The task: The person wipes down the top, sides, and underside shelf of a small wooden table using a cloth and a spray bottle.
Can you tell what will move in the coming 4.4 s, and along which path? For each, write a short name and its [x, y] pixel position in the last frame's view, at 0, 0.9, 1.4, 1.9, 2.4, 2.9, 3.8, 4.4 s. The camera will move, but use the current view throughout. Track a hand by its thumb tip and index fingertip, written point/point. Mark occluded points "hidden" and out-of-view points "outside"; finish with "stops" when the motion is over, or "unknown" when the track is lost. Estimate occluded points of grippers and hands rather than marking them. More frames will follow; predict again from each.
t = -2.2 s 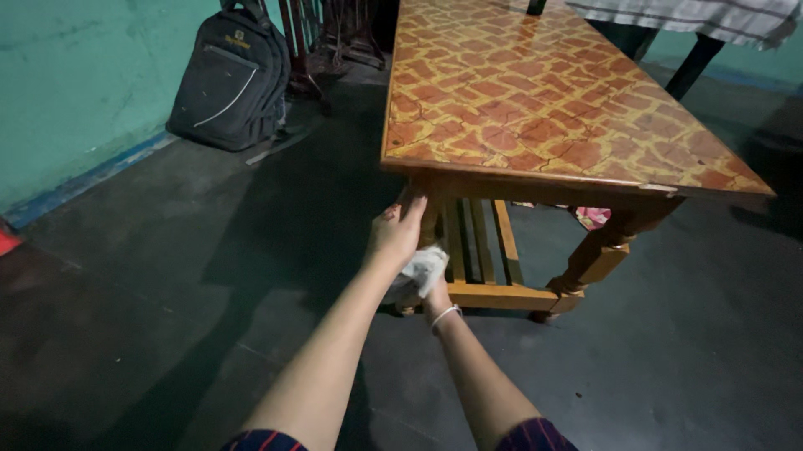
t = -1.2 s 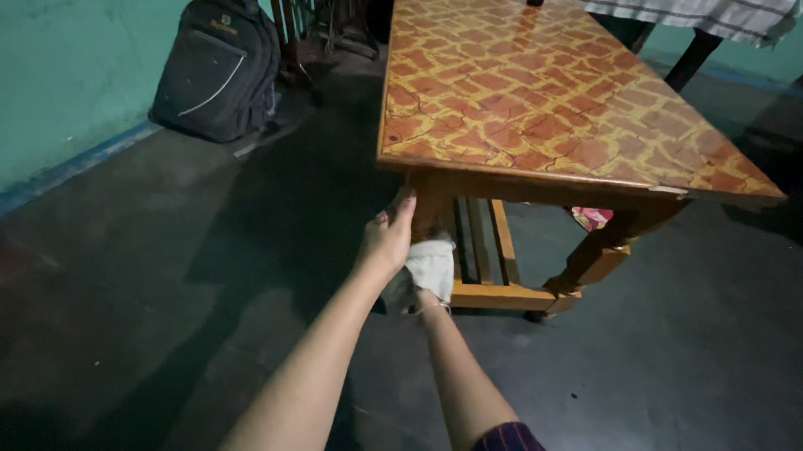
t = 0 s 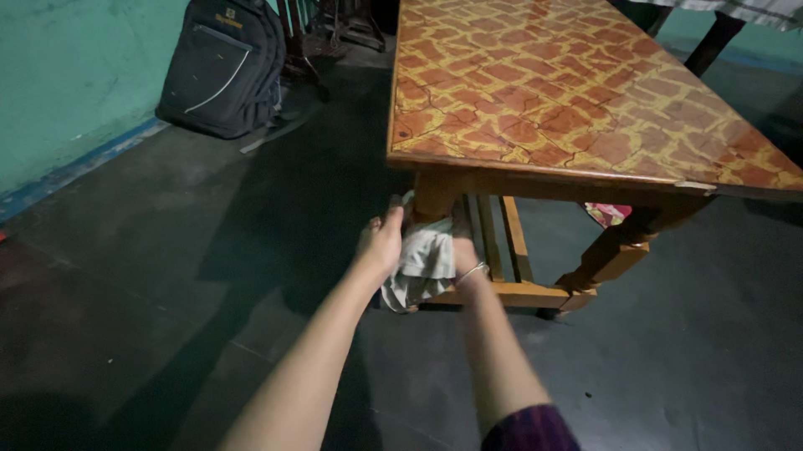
white cleaning cloth: [420, 261] [510, 279] [445, 266] [476, 274] [498, 284] [431, 277] [469, 289] [408, 256]
left hand: [396, 201]/[389, 222] [416, 234]/[409, 232] [408, 232]/[393, 213] [395, 231]/[396, 220] [388, 226]/[389, 217] [389, 234]/[385, 225] [385, 229]/[387, 220] [375, 234]/[382, 233]
right hand: [430, 235]/[435, 233] [532, 265]/[537, 266] [426, 284]/[423, 256] [451, 284]/[455, 260] [501, 283]/[515, 259] [434, 305]/[434, 263] [475, 293]/[496, 262] [402, 251]/[443, 234]

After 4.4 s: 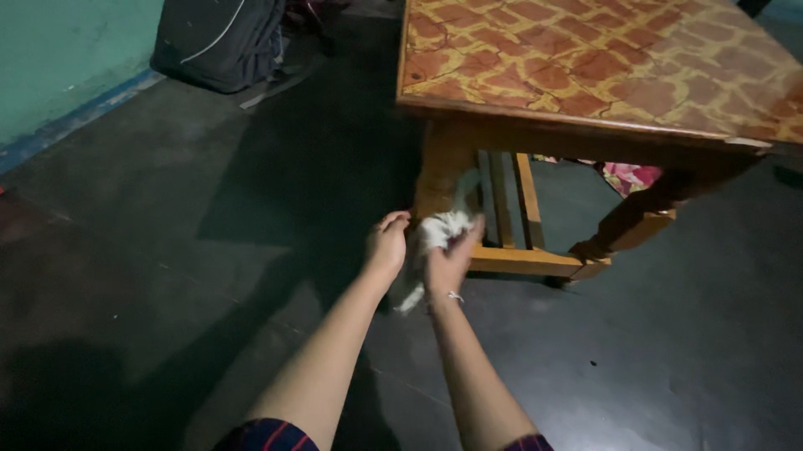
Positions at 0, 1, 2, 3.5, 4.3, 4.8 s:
white cleaning cloth: [439, 241] [402, 264] [413, 267] [466, 258] [485, 251] [455, 236]
left hand: [401, 217]/[408, 215] [384, 203]/[392, 214] [398, 205]/[383, 206] [412, 238]/[426, 214] [410, 241]/[418, 220] [425, 237]/[419, 218]
right hand: [433, 236]/[476, 217] [398, 242]/[428, 223] [411, 244]/[431, 218] [473, 274]/[471, 238] [495, 264]/[499, 230] [442, 265]/[438, 241]

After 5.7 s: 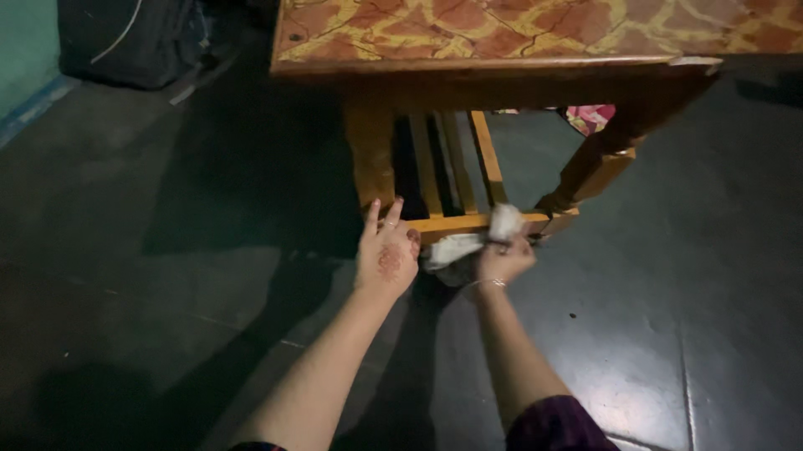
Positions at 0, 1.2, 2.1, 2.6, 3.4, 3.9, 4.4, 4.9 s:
white cleaning cloth: [474, 244] [468, 255] [498, 249] [598, 259] [559, 95] [568, 89] [548, 155] [588, 174]
left hand: [409, 240]/[406, 245] [440, 244]/[433, 222] [463, 252]/[463, 225] [601, 264]/[565, 206] [557, 102]/[530, 57] [560, 125]/[539, 62] [503, 190]/[496, 163] [498, 162]/[487, 139]
right hand: [497, 235]/[522, 223] [458, 246]/[470, 244] [517, 222]/[530, 215] [715, 182]/[727, 165] [585, 108]/[577, 65] [622, 106]/[612, 56] [630, 134]/[662, 73] [737, 135]/[725, 105]

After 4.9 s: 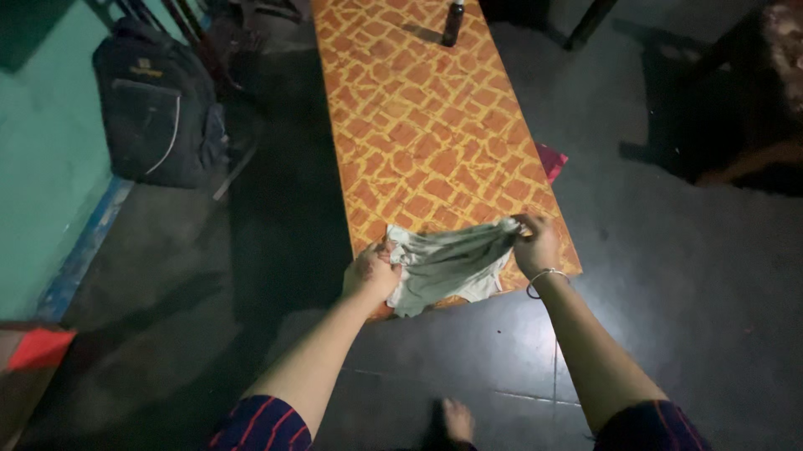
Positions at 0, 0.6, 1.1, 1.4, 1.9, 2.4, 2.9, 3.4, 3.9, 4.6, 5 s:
white cleaning cloth: [449, 263] [466, 175] [476, 155] [484, 158] [450, 113] [520, 161] [580, 185] [552, 110] [520, 97] [552, 162] [505, 146]
left hand: [400, 265]/[393, 248] [456, 219]/[445, 182] [469, 223]/[478, 193] [464, 219]/[484, 185] [428, 180]/[436, 148] [506, 227]/[516, 196] [549, 232]/[573, 206] [527, 159]/[544, 128] [497, 167]/[496, 136] [523, 229]/[539, 205] [466, 222]/[487, 199]
right hand: [520, 234]/[514, 217] [465, 203]/[482, 178] [483, 218]/[511, 202] [482, 207]/[507, 180] [437, 171]/[444, 147] [521, 218]/[540, 202] [573, 223]/[605, 224] [545, 148]/[568, 141] [503, 155]/[514, 137] [538, 226]/[559, 215] [477, 216]/[498, 203]

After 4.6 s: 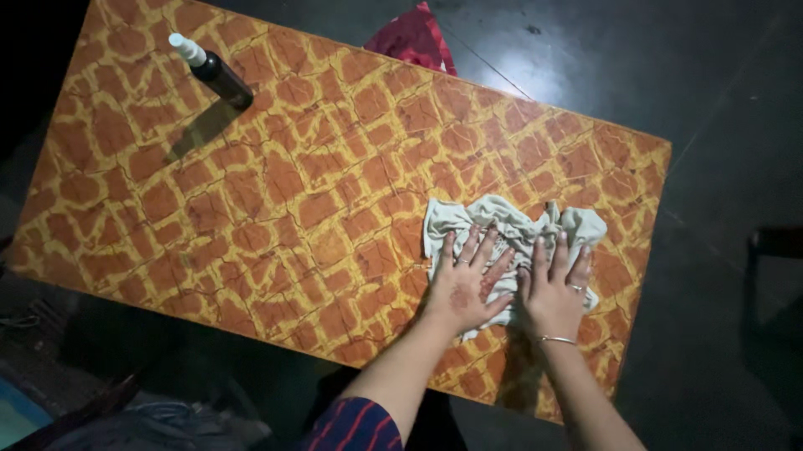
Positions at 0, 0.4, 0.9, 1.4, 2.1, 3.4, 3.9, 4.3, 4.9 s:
white cleaning cloth: [512, 257] [459, 280] [318, 284] [241, 255] [473, 257] [357, 62] stops
dark spray bottle with white nozzle: [216, 74] [216, 74] [216, 74] [216, 74] [216, 74] [576, 218] [614, 170] [599, 99] outside
small wooden table with orange patterned top: [345, 200] [345, 200] [345, 200] [345, 200] [345, 200] [400, 232] [374, 234] [382, 215] [381, 138]
left hand: [509, 300]/[510, 249] [433, 340]/[439, 287] [267, 350]/[272, 297] [233, 303]/[199, 254] [361, 259]/[339, 239] [547, 225]/[534, 191] [574, 190]/[560, 156] [565, 135]/[553, 101] [516, 49]/[502, 18]
right hand: [523, 271]/[540, 240] [439, 312]/[455, 275] [272, 324]/[284, 282] [220, 280]/[209, 244] [501, 249]/[529, 226] [646, 263]/[685, 256] [639, 255]/[653, 254] [652, 232]/[660, 238] [660, 106]/[671, 100]

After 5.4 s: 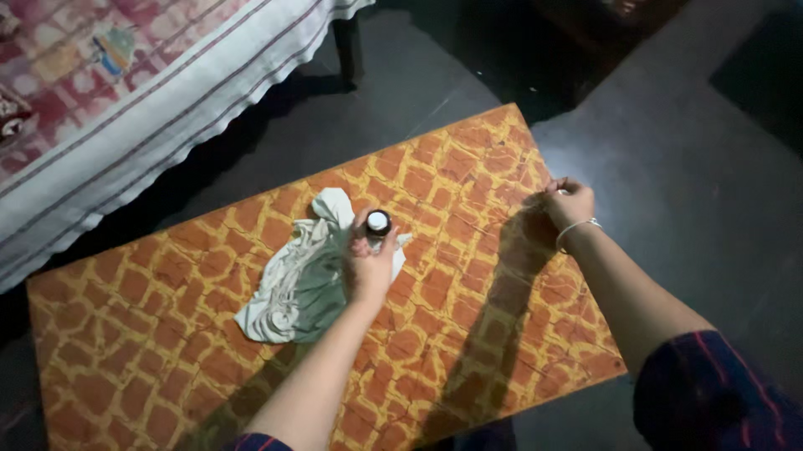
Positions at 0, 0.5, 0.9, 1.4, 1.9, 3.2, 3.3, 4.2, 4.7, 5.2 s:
white cleaning cloth: [307, 276] [307, 276] [307, 276] [307, 276] [449, 221] [463, 250] [417, 270] [494, 143] [393, 111] [398, 95]
dark spray bottle with white nozzle: [378, 227] [381, 196] [393, 197] [388, 203] [359, 285] [317, 330] [316, 319] [333, 153] [313, 157] [316, 157]
left hand: [397, 232]/[374, 211] [383, 209]/[352, 195] [386, 215]/[356, 206] [378, 220]/[345, 215] [367, 275]/[333, 268] [345, 302]/[310, 285] [340, 295]/[304, 279] [346, 171]/[313, 159] [324, 175]/[292, 166] [325, 173]/[295, 170]
right hand: [548, 193]/[548, 193] [520, 127]/[516, 122] [503, 109]/[497, 102] [397, 227]/[357, 199] [510, 242]/[501, 222] [431, 290]/[429, 258] [396, 328]/[386, 295] [472, 151]/[476, 124] [370, 143]/[357, 113] [394, 110]/[391, 81]

